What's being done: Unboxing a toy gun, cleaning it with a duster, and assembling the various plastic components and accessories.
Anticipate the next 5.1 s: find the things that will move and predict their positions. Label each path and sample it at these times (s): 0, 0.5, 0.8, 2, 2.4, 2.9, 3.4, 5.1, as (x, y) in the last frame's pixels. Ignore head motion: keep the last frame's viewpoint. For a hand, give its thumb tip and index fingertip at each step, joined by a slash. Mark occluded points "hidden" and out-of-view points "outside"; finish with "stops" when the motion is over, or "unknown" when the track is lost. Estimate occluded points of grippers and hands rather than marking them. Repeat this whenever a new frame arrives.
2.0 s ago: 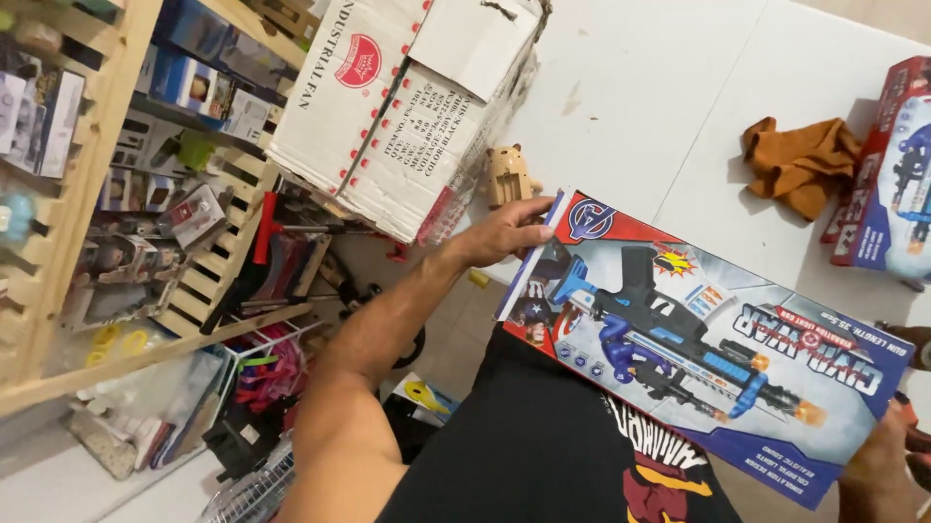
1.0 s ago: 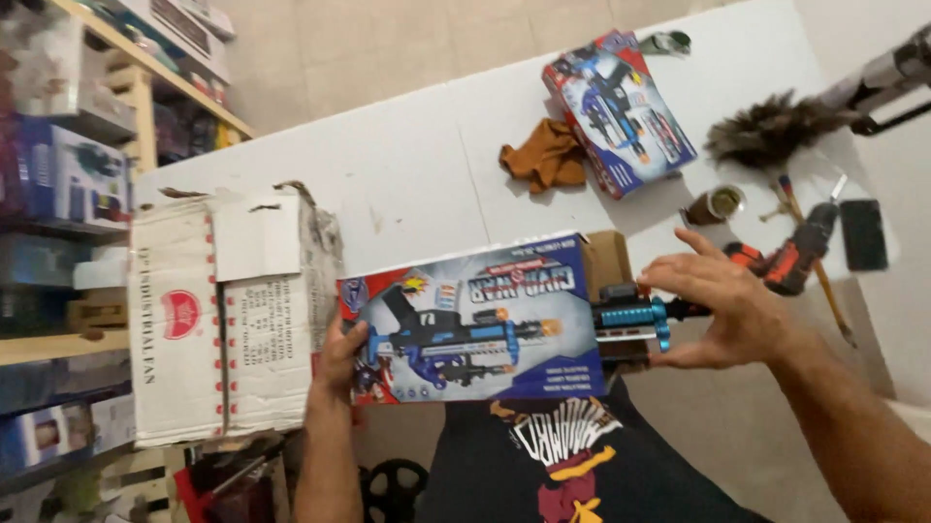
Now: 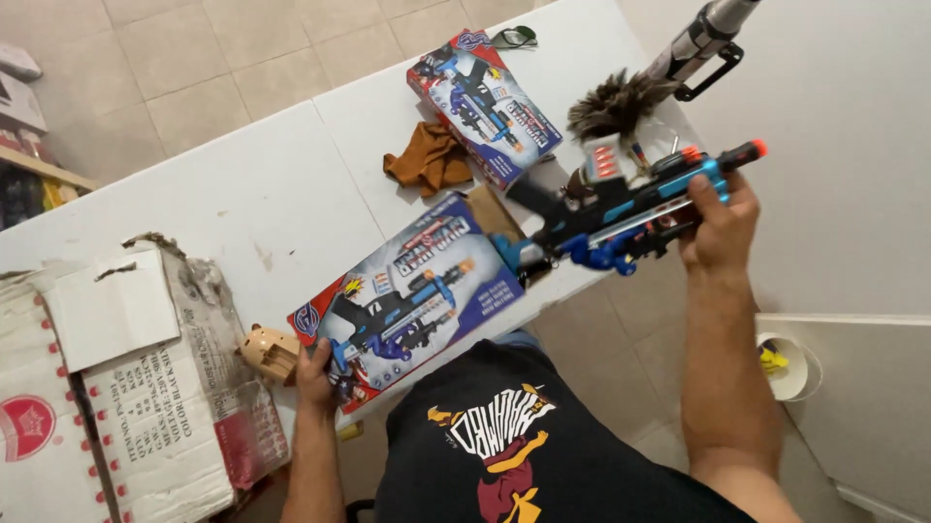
opened toy gun box: (407, 302) (371, 272) (373, 266) (369, 246) stops
blue and black toy gun: (618, 218) (632, 196) (567, 209) (374, 251) (374, 256) (326, 311) (390, 302) (294, 269)
feather duster: (618, 116) (618, 116) (618, 116) (618, 116) (618, 116) (618, 116) (618, 116) (369, 341)
left hand: (332, 351)/(328, 331) (366, 335)/(373, 328) (394, 332)/(382, 332) (349, 300)/(406, 306) (356, 299)/(403, 283) (361, 353)/(376, 346) (423, 339)/(428, 334) (309, 355)/(332, 359)
right hand: (689, 177)/(705, 163) (718, 150)/(729, 139) (639, 157)/(649, 136) (443, 266)/(441, 252) (434, 298)/(436, 250) (483, 272)/(482, 258) (735, 123)/(731, 119) (557, 268)/(539, 262)

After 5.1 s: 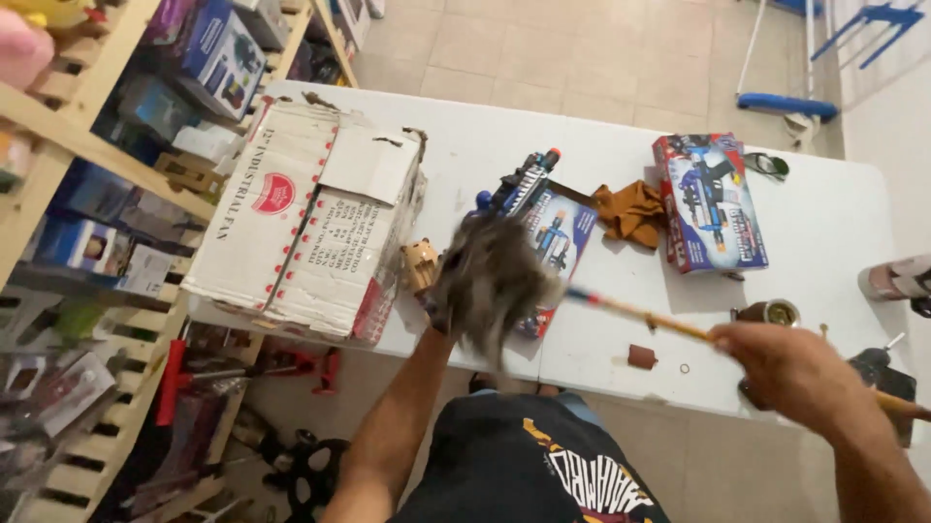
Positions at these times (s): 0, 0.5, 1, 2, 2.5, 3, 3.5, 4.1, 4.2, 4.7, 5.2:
blue and black toy gun: (512, 200) (472, 210) (457, 74) (479, 167) (520, 178) (506, 181) (527, 171) (549, 208) (531, 232) (549, 236) (560, 257)
feather duster: (524, 288) (479, 324) (428, 365) (555, 182) (506, 288) (586, 237) (524, 262) (531, 312) (653, 197) (699, 190) (681, 181)
left hand: (470, 268)/(486, 282) (478, 253)/(446, 241) (469, 139)/(470, 142) (471, 225)/(479, 227) (516, 238)/(529, 197) (480, 218)/(514, 221) (492, 265)/(493, 242) (531, 272)/(530, 286) (529, 280)/(526, 278) (509, 250)/(527, 226) (521, 251)/(545, 241)
right hand: (746, 327)/(726, 316) (892, 326)/(881, 323) (610, 392)/(624, 397) (693, 293)/(693, 330) (673, 357)/(687, 388) (694, 377)/(707, 400) (683, 381)/(696, 407) (634, 312)/(618, 298) (677, 288)/(663, 277) (741, 269)/(727, 263) (704, 270)/(701, 266)

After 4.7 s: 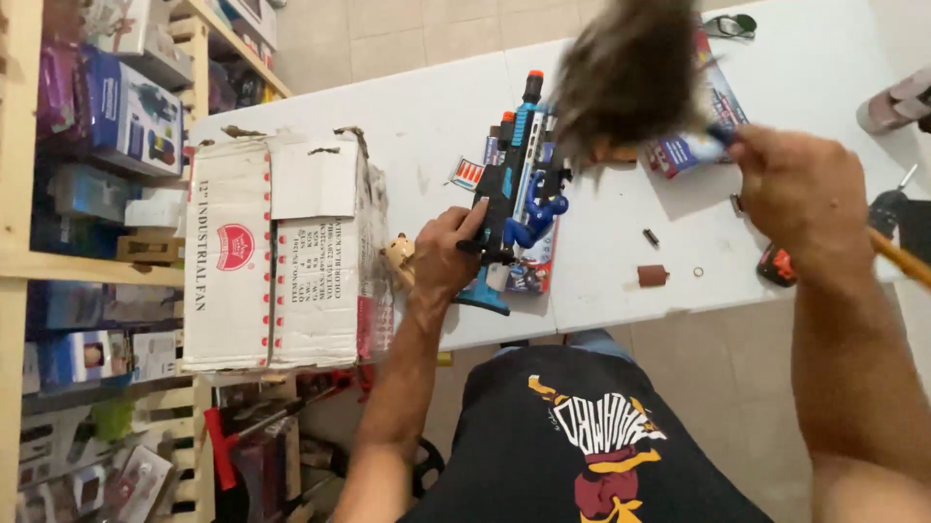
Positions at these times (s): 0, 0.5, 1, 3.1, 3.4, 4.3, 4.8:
blue and black toy gun: (512, 196) (531, 213) (540, 230) (480, 136) (475, 127) (461, 119) (506, 111)
feather duster: (655, 90) (630, 89) (563, 156) (537, 249) (531, 220) (567, 120) (618, 48)
left hand: (477, 224)/(486, 195) (490, 221)/(511, 202) (499, 224)/(516, 208) (478, 238)/(475, 216) (562, 214)/(521, 210) (486, 181)/(484, 184) (480, 180)/(473, 141)
right hand: (720, 167)/(704, 163) (679, 184)/(676, 178) (705, 156)/(704, 157) (656, 184)/(634, 174) (643, 195)/(618, 192) (681, 206)/(656, 197) (702, 160)/(701, 145)

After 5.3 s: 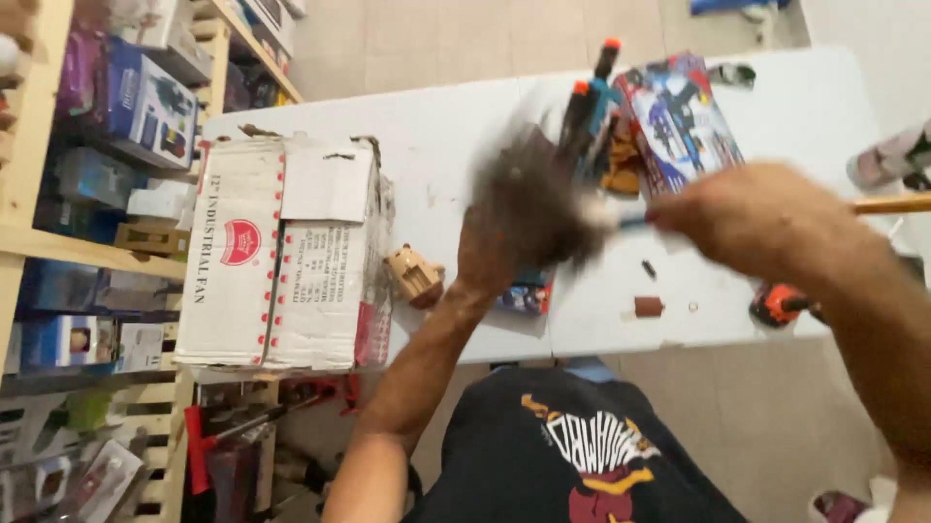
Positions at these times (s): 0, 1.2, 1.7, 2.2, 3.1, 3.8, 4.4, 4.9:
blue and black toy gun: (579, 145) (524, 157) (495, 185) (498, 208) (547, 201) (495, 212) (574, 226) (572, 241)
feather duster: (560, 206) (534, 269) (589, 139) (557, 154) (558, 328) (777, 233) (874, 176) (793, 145)
left hand: (507, 210)/(512, 167) (515, 213)/(517, 192) (496, 276)/(493, 273) (498, 238)/(500, 213) (495, 242)/(509, 222) (490, 257)/(494, 245) (593, 275)/(567, 254) (600, 296)/(571, 275)
right hand: (718, 199)/(683, 180) (643, 263)/(632, 244) (650, 231)/(629, 219) (670, 194)/(658, 196) (682, 234)/(666, 245) (788, 357)/(810, 318) (928, 282)/(923, 269) outside

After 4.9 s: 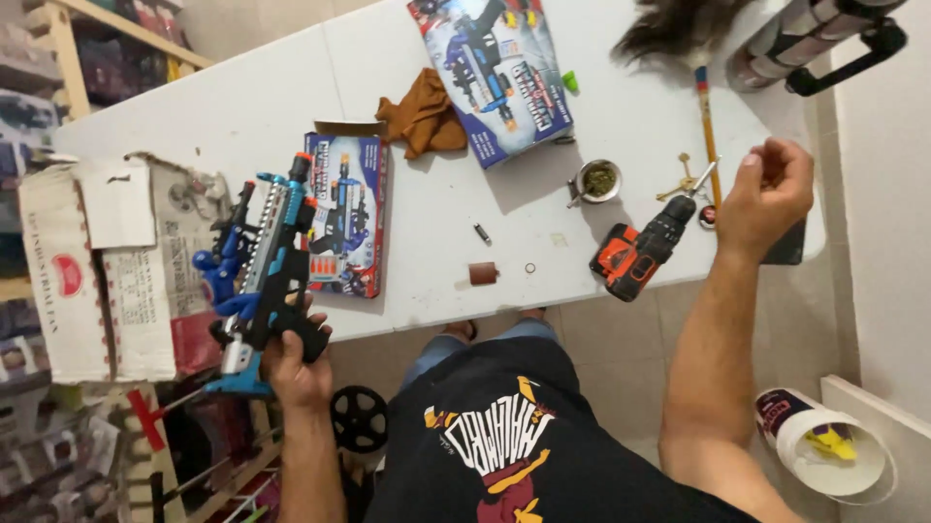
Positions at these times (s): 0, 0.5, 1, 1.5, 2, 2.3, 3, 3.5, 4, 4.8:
blue and black toy gun: (266, 273) (312, 245) (254, 225) (221, 220) (213, 224) (198, 229) (217, 229) (185, 230) (229, 202) (233, 191)
black battery cover: hidden hidden hidden (249, 276) (348, 267) stops
black AA battery: (482, 234) (482, 234) (482, 234) (482, 234) (482, 234) (489, 226) (249, 275) hidden hidden hidden
left hand: (289, 331)/(290, 300) (313, 306)/(326, 283) (265, 269)/(278, 254) (234, 251)/(264, 236) (213, 274)/(236, 258) (195, 278)/(226, 257) (215, 270)/(248, 259) (184, 264)/(212, 250) (256, 261)/(266, 246) (231, 256)/(247, 231)
right hand: (743, 162)/(751, 147) (405, 265)/(404, 257) (298, 311)/(273, 265) (266, 290)/(256, 268) (431, 248)/(438, 233) (489, 239)/(500, 229) (257, 286)/(247, 260) (214, 275)/(208, 270) (371, 259)/(374, 240) (564, 201)/(581, 191)

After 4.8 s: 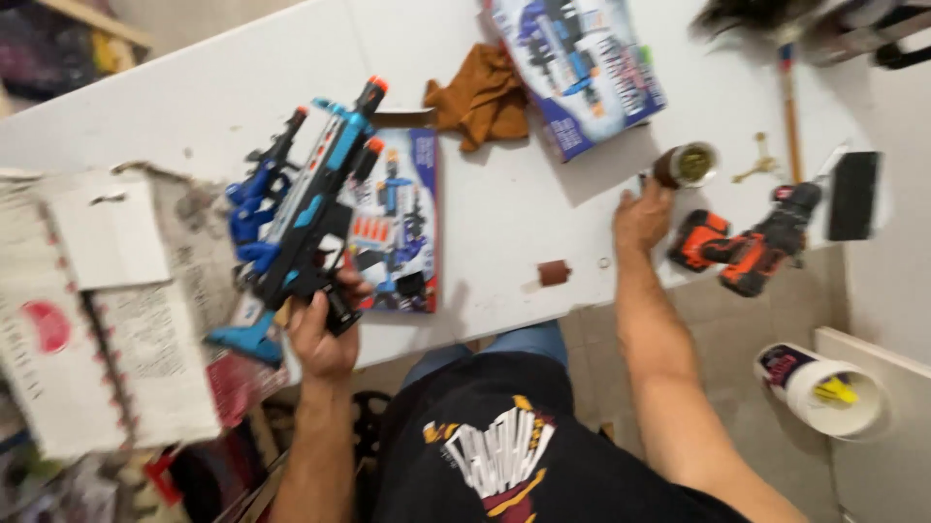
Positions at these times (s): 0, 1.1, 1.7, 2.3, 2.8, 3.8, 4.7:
blue and black toy gun: (305, 218) (245, 310) (264, 303) (350, 275) (368, 217) (314, 258) (270, 304)
black AA battery: (642, 182) (403, 387) (250, 436) hidden hidden hidden hidden
left hand: (315, 298)/(324, 264) (264, 417)/(299, 352) (262, 356)/(318, 337) (329, 297)/(364, 290) (338, 261)/(378, 246) (299, 306)/(342, 278) (264, 363)/(323, 342)
right hand: (629, 192)/(649, 180) (412, 394)/(407, 368) (257, 441)/(264, 457) (465, 334)/(465, 313) (612, 167)/(640, 140) (481, 253)/(481, 228) (331, 360)/(338, 318)

